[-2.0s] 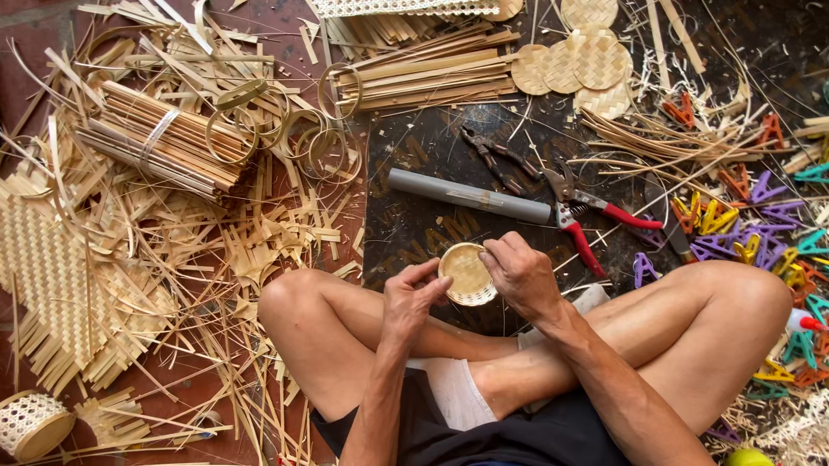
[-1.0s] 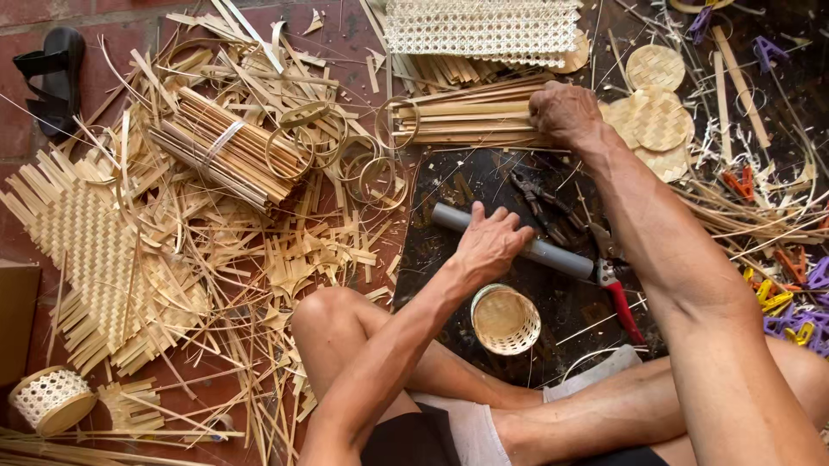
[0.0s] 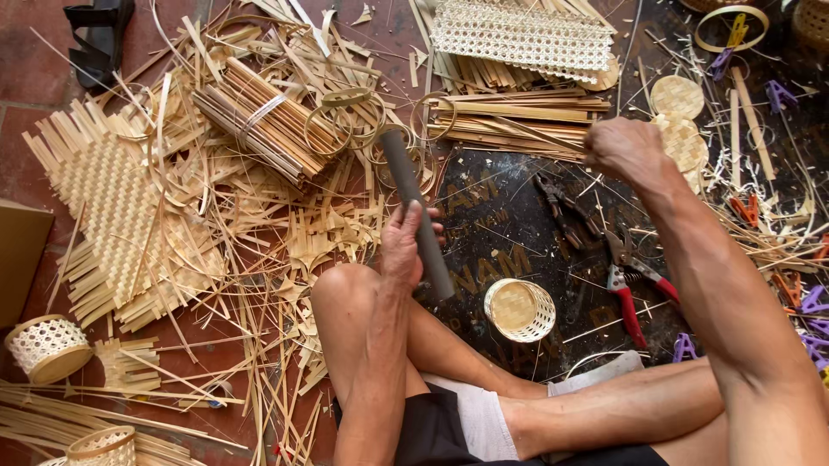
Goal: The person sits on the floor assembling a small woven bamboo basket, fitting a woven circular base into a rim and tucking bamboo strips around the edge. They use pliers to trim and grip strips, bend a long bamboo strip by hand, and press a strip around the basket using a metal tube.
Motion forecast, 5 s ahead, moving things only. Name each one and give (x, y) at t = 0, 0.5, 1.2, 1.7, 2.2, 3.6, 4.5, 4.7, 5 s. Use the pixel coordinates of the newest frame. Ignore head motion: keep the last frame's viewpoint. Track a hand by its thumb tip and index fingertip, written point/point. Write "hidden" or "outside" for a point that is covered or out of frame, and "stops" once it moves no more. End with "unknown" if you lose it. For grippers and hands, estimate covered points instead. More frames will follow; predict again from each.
gray tube: (416, 214) (477, 262) (529, 341) (526, 340) (529, 339) (531, 382) (460, 341) (442, 328) (438, 324)
brownish bamboo strip: (544, 135) (718, 247) (677, 361) (685, 381) (689, 398) outside (644, 413) (587, 259) (438, 184)
left hand: (414, 208)/(422, 204) (474, 252)/(486, 247) (520, 327)/(535, 333) (514, 328)/(533, 329) (515, 325)/(539, 337) (495, 383)/(546, 394) (439, 351)/(473, 332) (416, 296)/(453, 304) (412, 293)/(449, 301)
right hand: (588, 154)/(595, 157) (685, 258)/(688, 249) (632, 345)/(623, 337) (622, 363)/(628, 336) (623, 374)/(629, 350) outside (742, 436)/(712, 417) (649, 245)/(639, 255) (441, 162)/(441, 163)

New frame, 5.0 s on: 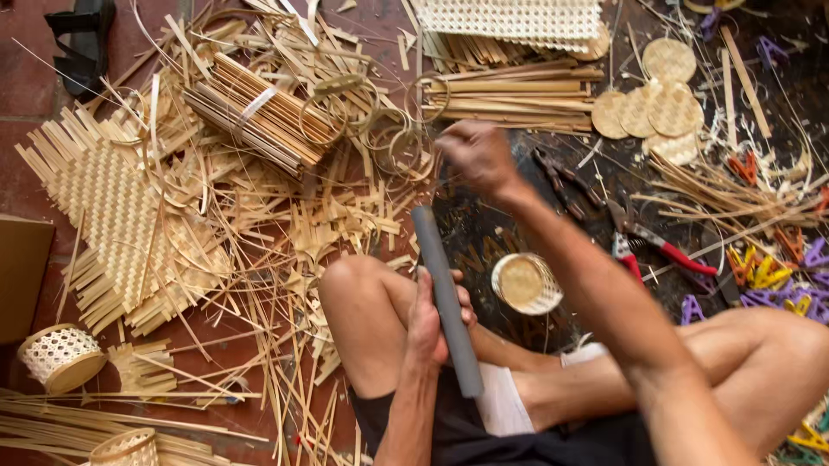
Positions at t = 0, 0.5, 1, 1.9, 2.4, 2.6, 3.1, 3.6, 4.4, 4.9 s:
gray tube: (447, 300) (458, 297) (459, 295) (459, 295) (451, 259) (454, 226) (451, 230) (483, 231) (550, 333) (558, 344)
pale yellow bamboo strip: hidden hidden hidden (544, 103) (582, 125) (571, 140) (559, 74) (675, 161) (619, 329) (595, 338)
left hand: (419, 273)/(456, 278) (433, 268)/(470, 275) (433, 267)/(469, 274) (439, 269)/(469, 274) (439, 233)/(459, 238) (461, 203)/(461, 210) (453, 205)/(458, 214) (477, 227)/(483, 206) (512, 333)/(564, 345) (536, 328)/(541, 322)
right hand: (440, 139)/(439, 140) (522, 80)/(544, 91) (568, 67)/(580, 82) (561, 127)/(588, 126) (594, 147)/(592, 132) (588, 164)/(589, 166) (564, 108)/(582, 115) (620, 176)/(621, 164) (699, 301)/(663, 284) (543, 365)/(529, 348)

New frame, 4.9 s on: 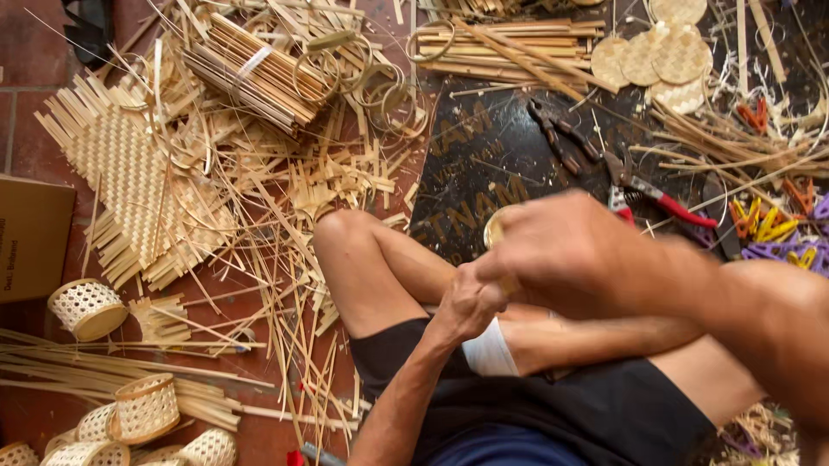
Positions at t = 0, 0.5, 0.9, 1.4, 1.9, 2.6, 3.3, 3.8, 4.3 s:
gray tube: (529, 279) (535, 288) (588, 395) (527, 304) (544, 356) (442, 276) (337, 223) stops
pale yellow bamboo strip: (571, 277) (546, 285) (559, 391) (539, 296) (547, 349) (485, 288) (424, 236) (436, 256) (428, 254)
dark-handled pliers: (560, 135) (560, 135) (560, 135) (560, 135) (560, 135) (560, 135) (560, 135) (556, 138) (510, 256)
left hand: (516, 271)/(524, 269) (499, 278)/(548, 297) (537, 390)/(559, 357) (534, 313)/(516, 268) (528, 341)/(547, 368) (411, 299)/(434, 276) (425, 268)/(428, 256) (440, 273)/(448, 264) (454, 264)/(459, 254)
right hand: (507, 292)/(493, 276) (635, 262)/(613, 263) (576, 379)/(577, 365) (562, 311)/(576, 292) (567, 347)/(560, 304) (477, 313)/(476, 292) (422, 283)/(415, 266) (568, 158)/(578, 141) (523, 286)/(511, 272)

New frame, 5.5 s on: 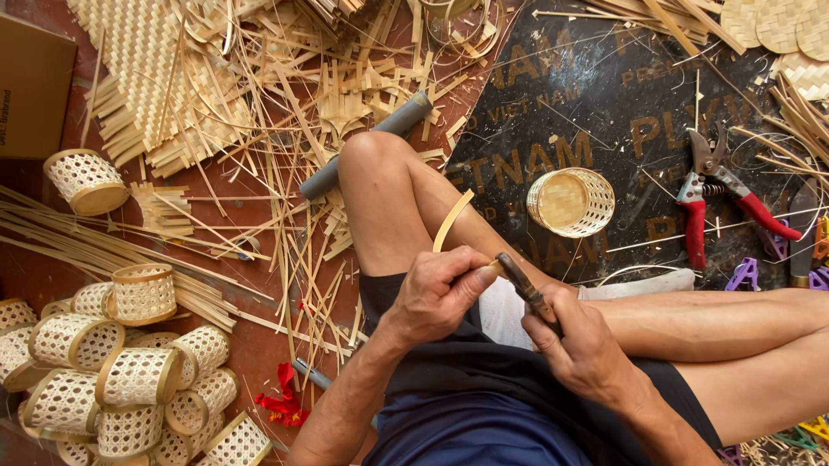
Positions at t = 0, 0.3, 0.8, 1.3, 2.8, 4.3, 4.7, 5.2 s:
pale yellow bamboo strip: (447, 233) (454, 233) (455, 231) (463, 277) (477, 239) (441, 238) (514, 257) (585, 293)
dark-handled pliers: (528, 293) (530, 293) (528, 304) (585, 326) (572, 302) (611, 117) (631, 121) (631, 121)
left hand: (497, 272)/(494, 270) (504, 277)/(498, 279) (500, 282)/(490, 286) (390, 201)/(415, 189) (535, 281)/(540, 272) (273, 302)/(324, 294) (361, 269)/(398, 287) (473, 222)/(494, 222)
right hand: (529, 319)/(544, 316) (527, 320)/(544, 323) (526, 330)/(531, 325) (570, 332)/(585, 326) (560, 325)/(553, 294) (607, 125)/(622, 114) (661, 257)/(618, 228) (743, 290)/(702, 289)

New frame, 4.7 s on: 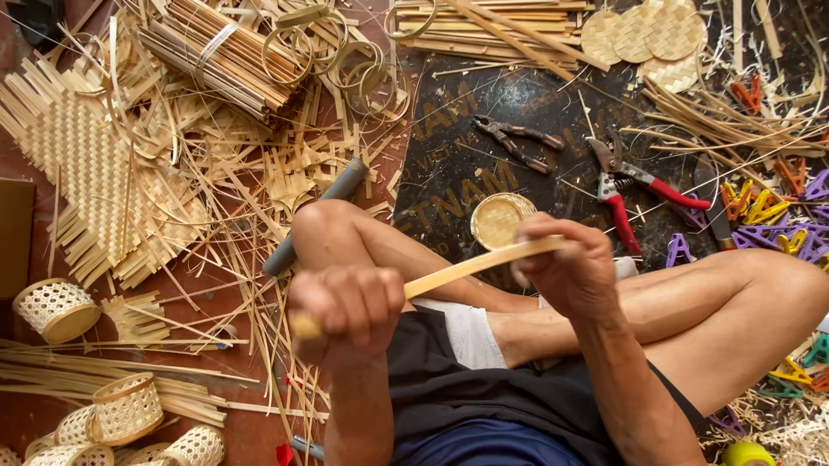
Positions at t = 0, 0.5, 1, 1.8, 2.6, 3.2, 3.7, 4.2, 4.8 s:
pale yellow bamboo strip: (440, 277) (526, 294) (621, 234) (566, 235) (524, 292) (504, 192) stops
left hand: (299, 319)/(337, 328) (414, 255)/(431, 251) (484, 206)/(472, 184) (450, 209)/(463, 193) (450, 324)/(459, 314) (491, 266)/(497, 258) (488, 264)/(497, 249) (502, 249)/(502, 242) (488, 249)/(485, 251)
right hand: (571, 247)/(533, 231) (656, 258)/(624, 265) (746, 238)/(718, 238) (672, 203)/(647, 207) (612, 290)/(591, 290) (529, 261)/(519, 244) (528, 260)/(522, 241) (525, 262)/(519, 245) (526, 263)/(518, 249)

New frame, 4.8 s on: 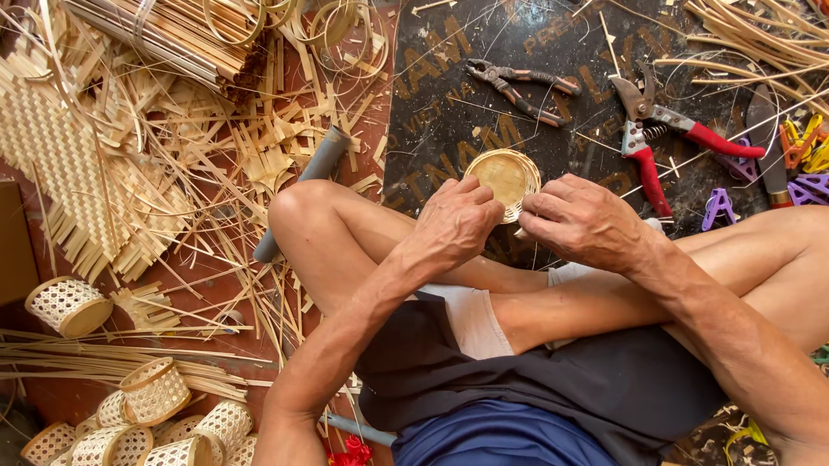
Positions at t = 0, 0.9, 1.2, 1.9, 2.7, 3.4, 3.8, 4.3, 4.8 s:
right hand: (536, 233)/(525, 218) (522, 221)/(518, 208) (516, 213)/(511, 206) (522, 221)/(518, 212) (530, 223)/(517, 201) (520, 225)/(530, 217) (534, 231)/(530, 215) (518, 224)/(538, 218) (519, 223)/(534, 219)

